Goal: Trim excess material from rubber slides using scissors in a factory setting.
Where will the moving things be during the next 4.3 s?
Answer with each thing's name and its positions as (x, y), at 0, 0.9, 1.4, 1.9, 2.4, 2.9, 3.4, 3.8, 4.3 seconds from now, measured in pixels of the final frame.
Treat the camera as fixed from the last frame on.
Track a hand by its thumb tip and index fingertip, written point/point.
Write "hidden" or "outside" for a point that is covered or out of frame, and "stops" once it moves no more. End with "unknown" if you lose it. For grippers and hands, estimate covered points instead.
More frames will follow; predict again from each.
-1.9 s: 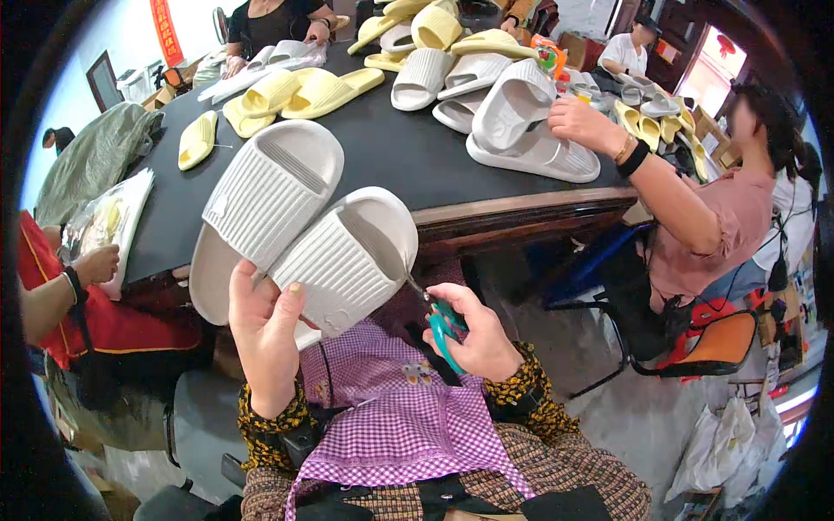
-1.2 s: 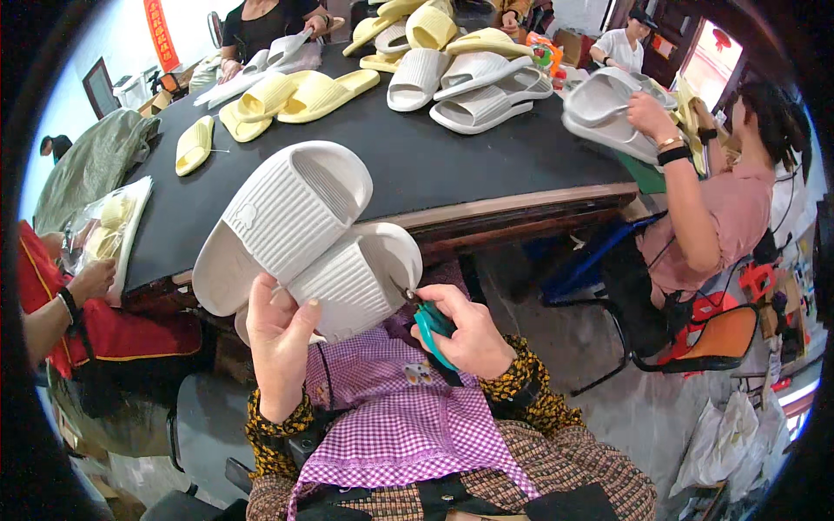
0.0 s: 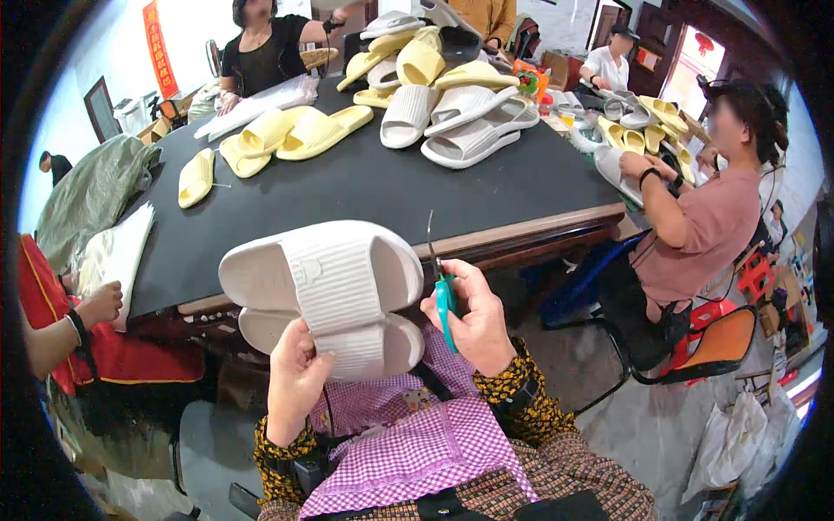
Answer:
teal-handled scissors: (442, 289) (522, 292) (581, 292) (554, 242) (528, 217) (509, 247) (527, 254) (536, 272) (521, 285)
light grey rubber slide: (321, 271) (407, 249) (489, 218) (449, 235) (437, 238) (417, 263) (425, 190) (516, 154) (516, 164)
light grey rubber slide: (336, 344) (314, 276) (344, 229) (323, 238) (334, 244) (334, 264) (358, 215) (486, 170) (491, 183)
yellow rubber slide: hidden hidden hidden hidden hidden hidden hidden (300, 132) (316, 156)
left hand: (331, 356)/(326, 317) (315, 310)/(325, 291) (336, 278)/(338, 269) (267, 249)/(264, 225) (270, 237)/(275, 224) (273, 248)/(279, 229) (277, 215)/(285, 197) (463, 168)/(460, 152) (375, 160)/(369, 137)
right hand: (424, 307)/(442, 266) (509, 289)/(520, 264) (571, 286)/(574, 263) (540, 250)/(546, 225) (517, 228)/(514, 203) (497, 256)/(494, 236) (521, 253)/(516, 240) (528, 270)/(527, 249) (514, 284)/(514, 267)

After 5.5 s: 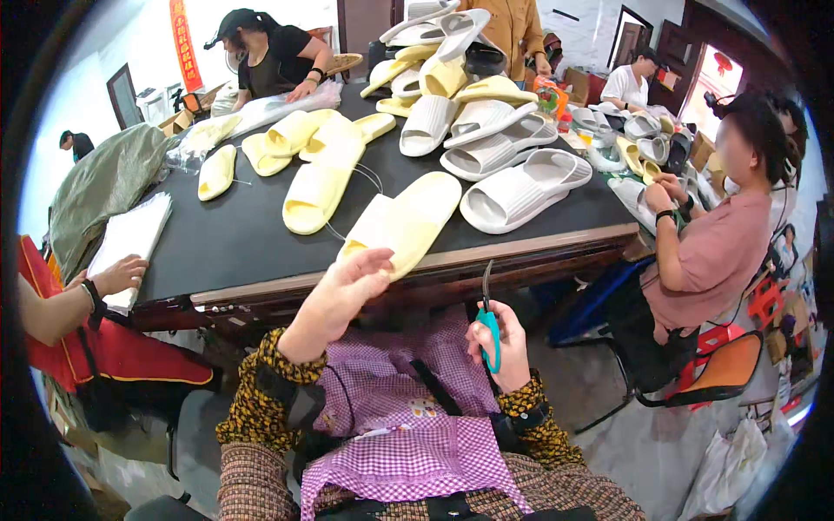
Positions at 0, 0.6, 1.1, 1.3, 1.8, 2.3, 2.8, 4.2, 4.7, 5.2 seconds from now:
teal-handled scissors: (489, 323) (469, 329) (417, 300) (419, 308) (395, 347) (383, 342) (386, 344) (480, 347) (466, 356) (458, 345)
yellow rubber slide: (401, 227) (399, 233) (385, 241) (384, 248) (382, 251) (382, 251) (382, 251) (382, 251) (389, 245) (356, 226)
yellow rubber slide: (323, 178) (327, 196) (324, 239) (321, 243) (321, 244) (321, 244) (321, 244) (325, 243) (325, 251) (318, 283)
left hand: (385, 278)/(392, 258) (334, 256)/(335, 248) (346, 322)/(345, 317) (337, 324)/(335, 323) (326, 321)/(328, 316) (325, 321)/(329, 318) (314, 321)/(318, 318) (301, 248)/(302, 228) (361, 245)/(365, 224) (333, 246)/(328, 237)
right hand: (476, 326)/(480, 307) (457, 336)/(461, 314) (402, 309)/(422, 260) (406, 324)/(410, 286) (389, 366)/(372, 342) (372, 351)/(360, 334) (377, 353)/(365, 340) (472, 355)/(466, 336) (457, 367)/(452, 347) (449, 357)/(444, 331)

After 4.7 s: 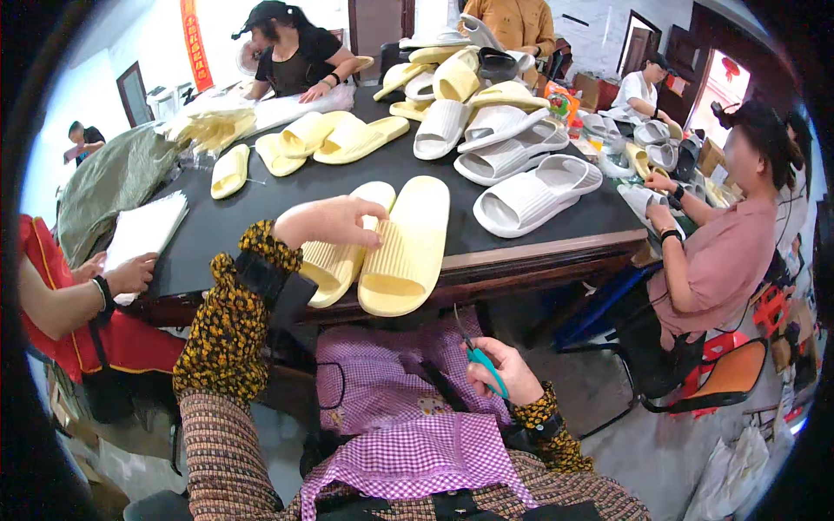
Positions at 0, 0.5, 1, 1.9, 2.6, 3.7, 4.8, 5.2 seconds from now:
teal-handled scissors: (478, 357) (471, 345) (481, 341) (448, 351) (445, 330) (525, 317) (585, 311) (573, 281)
yellow rubber slide: (405, 245) (374, 226) (366, 208) (351, 248) (372, 275) (444, 268) (492, 295) (475, 280)
yellow rubber slide: (341, 250) (334, 281) (374, 287) (395, 309) (376, 345) (380, 306) (375, 252) (366, 256)
left hand: (377, 244)/(381, 225) (349, 245)/(344, 237) (343, 270)/(338, 235) (362, 323)/(335, 281) (371, 329)/(371, 310) (389, 341)/(394, 298) (357, 288)/(378, 279) (344, 274)/(341, 225)
right hand: (469, 368)/(465, 348) (463, 358)/(457, 332) (464, 363)/(472, 317) (440, 363)/(448, 328) (439, 340)/(447, 307) (505, 320)/(528, 290) (572, 318)/(579, 292) (558, 289)/(561, 264)

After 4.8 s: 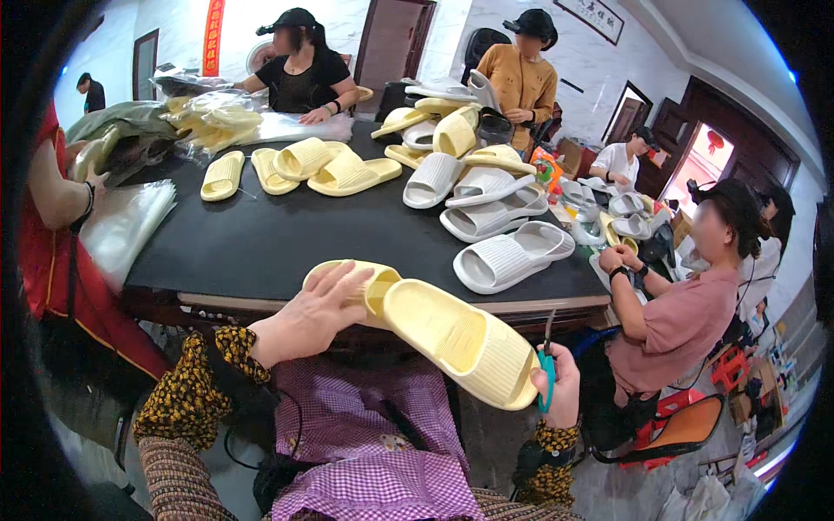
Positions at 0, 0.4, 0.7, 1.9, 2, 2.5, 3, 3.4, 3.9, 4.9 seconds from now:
teal-handled scissors: (546, 365) (538, 337) (508, 325) (480, 386) (473, 388) (539, 365) (501, 326) (462, 340) (448, 353) (434, 367)
yellow rubber slide: (463, 343) (453, 326) (430, 311) (404, 355) (396, 355) (485, 314) (533, 257) stops
yellow rubber slide: (365, 289) (355, 290) (345, 279) (350, 291) (340, 292) (473, 257) (530, 266) stops
left hand: (338, 320)/(359, 314) (325, 303)/(330, 256) (311, 284)/(316, 241) (294, 254)/(299, 232) (290, 254)/(299, 236) (341, 259)/(346, 244) (366, 307)/(376, 301) (415, 353)/(424, 336) (412, 373)/(428, 347) (402, 385)/(405, 368)
right hand: (534, 370)/(542, 347) (525, 343)/(529, 321) (496, 332)/(498, 312) (459, 393)/(474, 366) (453, 395)/(466, 367) (511, 365)/(516, 349) (505, 318)/(494, 306) (500, 336)/(434, 308) (482, 343)/(419, 326) (438, 366)/(406, 347)

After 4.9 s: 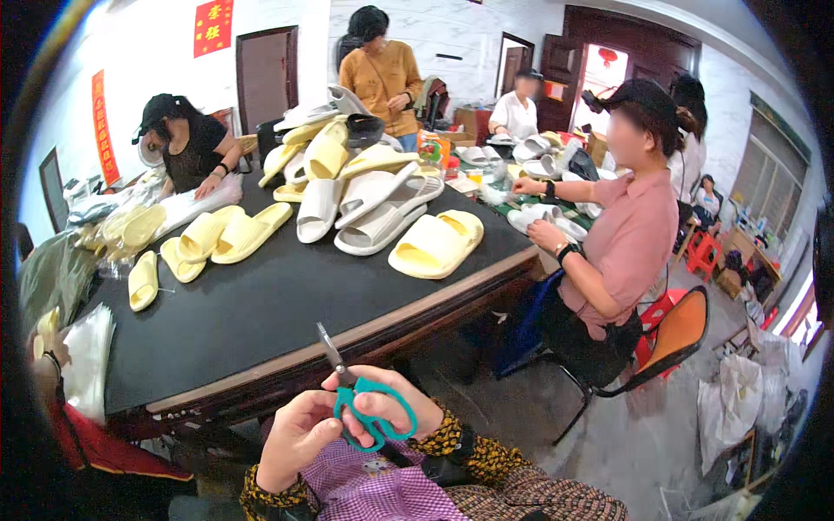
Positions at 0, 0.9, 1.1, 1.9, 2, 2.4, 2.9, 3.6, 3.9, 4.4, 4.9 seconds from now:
teal-handled scissors: (360, 395) (333, 395) (331, 393) (337, 379) (335, 384) (354, 384) (346, 391) (352, 352) (335, 384) (335, 379) (343, 370)
left hand: (338, 421)/(338, 403) (316, 400)/(316, 390) (313, 399)/(315, 388) (311, 395)/(317, 381) (310, 396)/(313, 381) (295, 395)/(302, 390) (231, 383)/(234, 376) unknown
right hand: (354, 395)/(327, 385) (340, 425)/(310, 378) (338, 425)/(309, 381) (334, 405)/(322, 365) (333, 407)/(320, 367) (354, 411)/(342, 370) (350, 417)/(336, 382) (345, 379)/(338, 346) (331, 406)/(324, 377) (333, 407)/(321, 371) (338, 397)/(328, 361)

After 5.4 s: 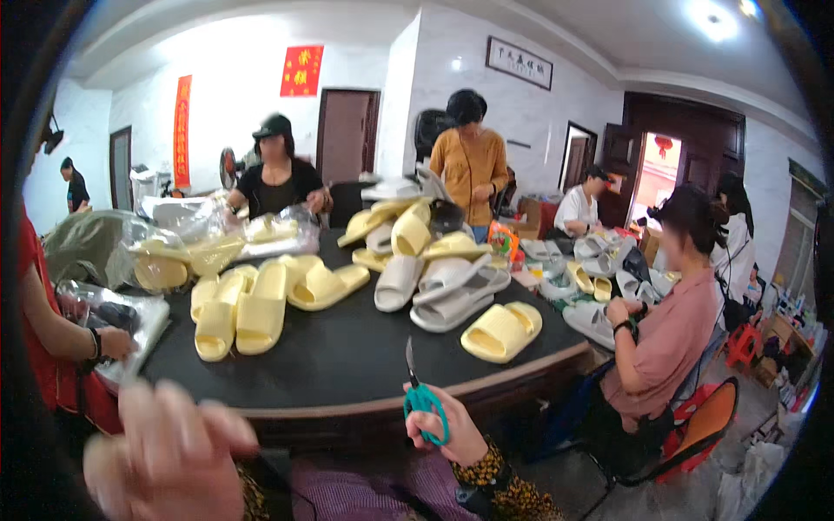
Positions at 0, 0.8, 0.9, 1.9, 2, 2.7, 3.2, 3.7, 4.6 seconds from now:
teal-handled scissors: (421, 397) (435, 384) (436, 386) (402, 439) (399, 441) (390, 474) (398, 471) (420, 425) (397, 422)
yellow rubber slide: (262, 307) (261, 307) (263, 307) (354, 397) stops
yellow rubber slide: (220, 319) (216, 314) (217, 313) (298, 391) stops
right hand: (411, 411)/(407, 390) (428, 393)/(424, 375) (430, 395)/(425, 377) (396, 455)/(386, 431) (394, 460)/(384, 434) (387, 498)/(371, 459) (395, 491)/(386, 455) (432, 442)/(417, 409) (418, 431)/(388, 412)

